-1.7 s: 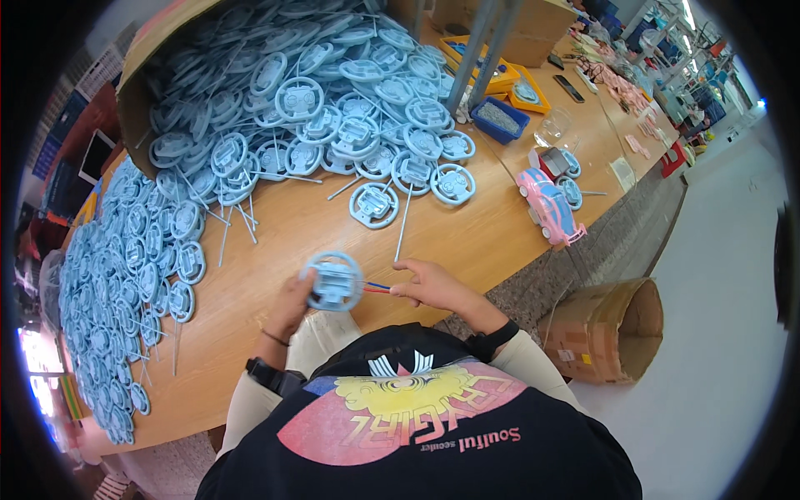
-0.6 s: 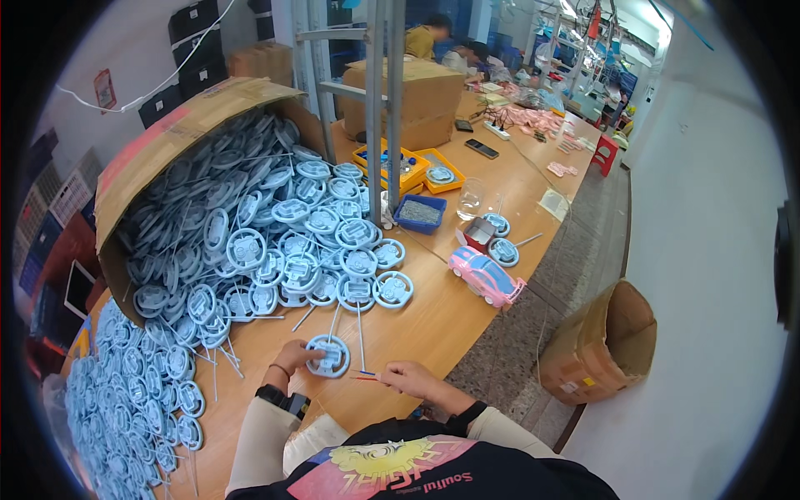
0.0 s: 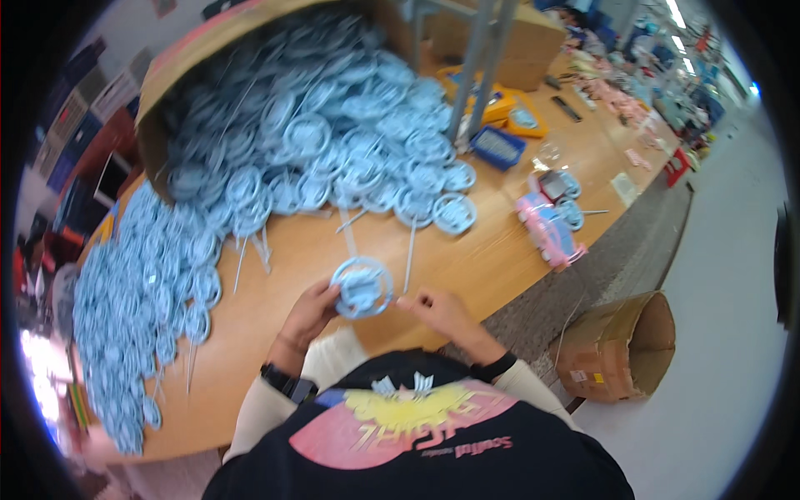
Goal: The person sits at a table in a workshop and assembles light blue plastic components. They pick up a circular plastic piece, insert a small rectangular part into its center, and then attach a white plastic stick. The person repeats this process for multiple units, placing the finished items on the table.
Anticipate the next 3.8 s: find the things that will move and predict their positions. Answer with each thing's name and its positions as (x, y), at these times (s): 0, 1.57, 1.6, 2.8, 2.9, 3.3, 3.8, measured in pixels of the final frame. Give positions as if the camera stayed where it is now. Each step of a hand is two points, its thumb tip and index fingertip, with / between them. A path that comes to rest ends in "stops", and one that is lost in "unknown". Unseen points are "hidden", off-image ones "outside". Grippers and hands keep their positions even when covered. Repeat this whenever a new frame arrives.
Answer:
red and blue wire test probe: (395, 301) (392, 303) (390, 303) (392, 307) (393, 305) (414, 308) (410, 307)
light blue toy steering wheel: (361, 287) (390, 293) (388, 294) (109, 295) (109, 295) hidden hidden
left hand: (337, 286)/(351, 282) (365, 287)/(379, 287) (366, 286)/(380, 288) (151, 275)/(170, 258) (180, 252)/(196, 249) (233, 211)/(222, 231) (237, 218)/(236, 221)
right hand: (402, 305)/(422, 312) (403, 306)/(424, 307) (403, 307)/(423, 308) (402, 311)/(414, 317) (404, 309)/(415, 314) (421, 311)/(430, 318) (417, 310)/(428, 317)

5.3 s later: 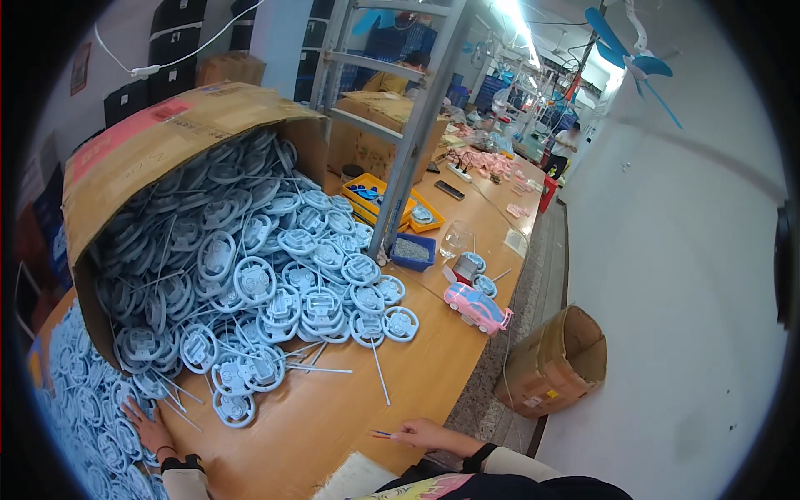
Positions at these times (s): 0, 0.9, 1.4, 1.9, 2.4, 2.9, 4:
light blue toy steering wheel: hidden hidden hidden hidden (271, 409) (264, 458) (264, 458)
light blue toy steering wheel: (234, 405) (234, 405) (234, 405) (251, 419) (317, 464) stops
left hand: (151, 410)/(126, 397) (130, 349)/(120, 362) (149, 339)/(126, 354) (217, 374)/(198, 357) (257, 389)/(247, 373) (166, 376)/(149, 378) (221, 411)/(199, 402)

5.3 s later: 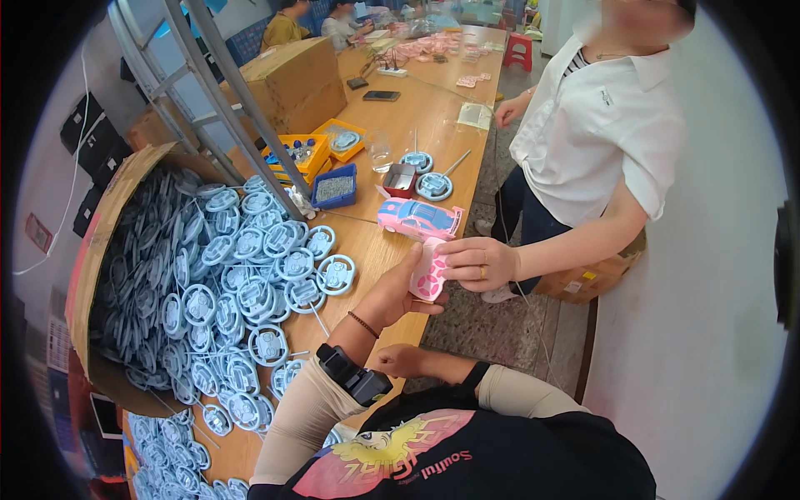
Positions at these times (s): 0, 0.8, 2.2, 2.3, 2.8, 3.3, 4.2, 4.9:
red and blue wire test probe: hidden (375, 321) (371, 307) (372, 307) (372, 307) (369, 311) (381, 304) (381, 305)
pink toy remote control: (430, 269) (324, 313) (343, 334) (344, 334) (343, 338) (341, 356) (349, 343) (348, 343)
left hand: (421, 248)/(442, 263) (334, 324)/(336, 305) (340, 327)/(337, 315) (345, 329)/(341, 315) (345, 331)/(341, 318) (346, 331)/(363, 332) (337, 328)/(349, 324) (335, 331)/(347, 325)
right hand: (369, 371)/(387, 372) (373, 338)/(383, 340) (369, 329)/(369, 328) (371, 329)/(370, 326) (370, 326)/(371, 326) (365, 328)/(357, 319) (375, 327)/(378, 332) (375, 327)/(382, 332)

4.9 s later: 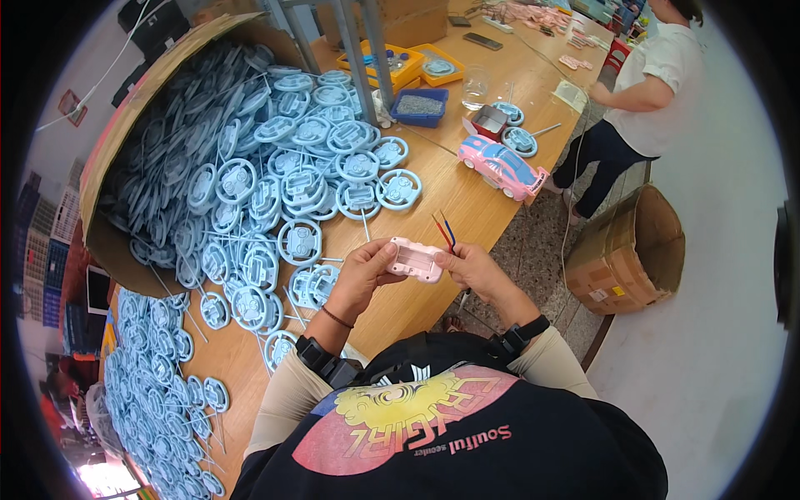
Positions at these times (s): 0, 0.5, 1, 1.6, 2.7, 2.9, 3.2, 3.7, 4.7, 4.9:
red and blue wire test probe: (448, 234) (448, 237) (450, 235) (436, 254) (415, 259) (404, 261) (405, 255) (415, 229) (399, 298) (384, 331)
pink toy remote control: (416, 260) (412, 261) (412, 260) (405, 253) (548, 112) (542, 118) (535, 118) (531, 112) stops
light blue toy steering wheel: hidden hidden hidden hidden hidden hidden hidden (244, 296) (235, 327) (248, 339)
left hand: (390, 246)/(402, 243) (385, 251)/(399, 236) (387, 261)/(396, 234) (382, 256)/(383, 226) (425, 264)/(432, 271) (416, 266)/(423, 272) (418, 260)/(424, 265) (424, 236)/(428, 242) (237, 329)/(229, 318) (233, 327)/(239, 325)
right hand: (435, 255)/(438, 262) (436, 257)/(437, 258) (439, 256)/(434, 256) (427, 277)/(416, 260) (556, 119)/(555, 117) (549, 121)/(550, 119) (546, 124)/(544, 121) (434, 256)/(422, 244) (419, 313)/(417, 310) (401, 337)/(405, 337)

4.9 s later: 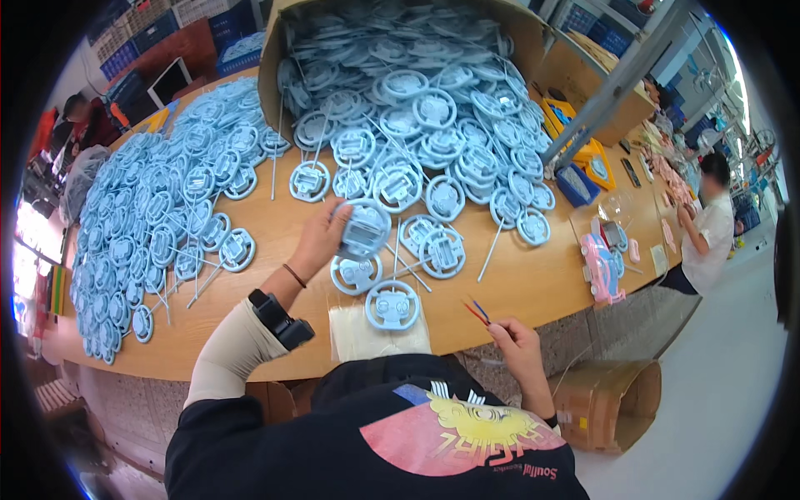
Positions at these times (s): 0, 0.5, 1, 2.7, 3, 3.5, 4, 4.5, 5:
red and blue wire test probe: (481, 314) (456, 307) (457, 312) (463, 309) (465, 310) (452, 305) (427, 301) (436, 303) (439, 303)
light blue toy steering wheel: (362, 230) (443, 291) (454, 299) (213, 169) hidden hidden hidden hidden hidden
light blue toy steering wheel: (356, 271) (356, 271) (356, 271) (356, 271) (368, 264) (310, 264) (394, 272) (429, 290) (431, 291)
left hand: (349, 208)/(349, 212) (420, 273)/(427, 266) (429, 286)/(437, 282) (269, 213)/(286, 204) (375, 279)/(367, 261) (313, 242)/(306, 242) (371, 265)/(379, 258) (401, 278)/(410, 270) (399, 279)/(409, 274)
right hand: (494, 327)/(491, 330) (476, 321)/(479, 323) (477, 321)/(477, 322) (477, 321)/(476, 326) (475, 318)/(476, 327) (464, 315)/(470, 323) (450, 313)/(453, 312) (458, 313)/(462, 314) (462, 309)/(466, 310)

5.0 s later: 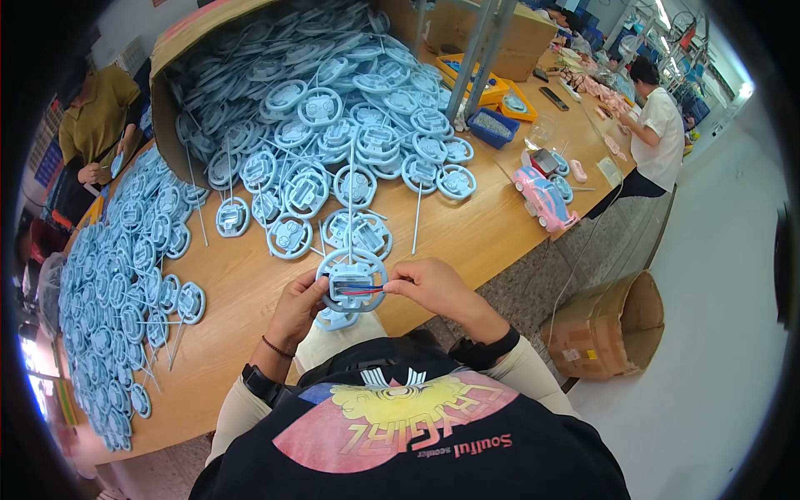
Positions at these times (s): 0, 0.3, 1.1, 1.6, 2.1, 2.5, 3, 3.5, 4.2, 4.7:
red and blue wire test probe: (366, 289) (366, 286) (368, 283) (357, 291) (388, 283) (388, 290) (398, 300) (398, 295) (395, 294) (380, 289)
left hand: (325, 279)/(336, 270) (324, 275)/(334, 266) (328, 272)/(338, 264) (316, 271)/(341, 271) (111, 268)/(97, 255) (219, 303)/(200, 274) (278, 332)/(262, 303) (286, 331)/(269, 303) (290, 324)/(275, 298) (299, 310)/(287, 285)
right hand: (390, 287)/(397, 287) (389, 287)/(397, 288) (391, 283)/(400, 285) (379, 292)/(389, 294) (408, 288)/(410, 291) (406, 296)/(408, 300) (415, 305)/(416, 307) (415, 301)/(416, 303) (412, 301)/(414, 304) (399, 296)/(401, 298)

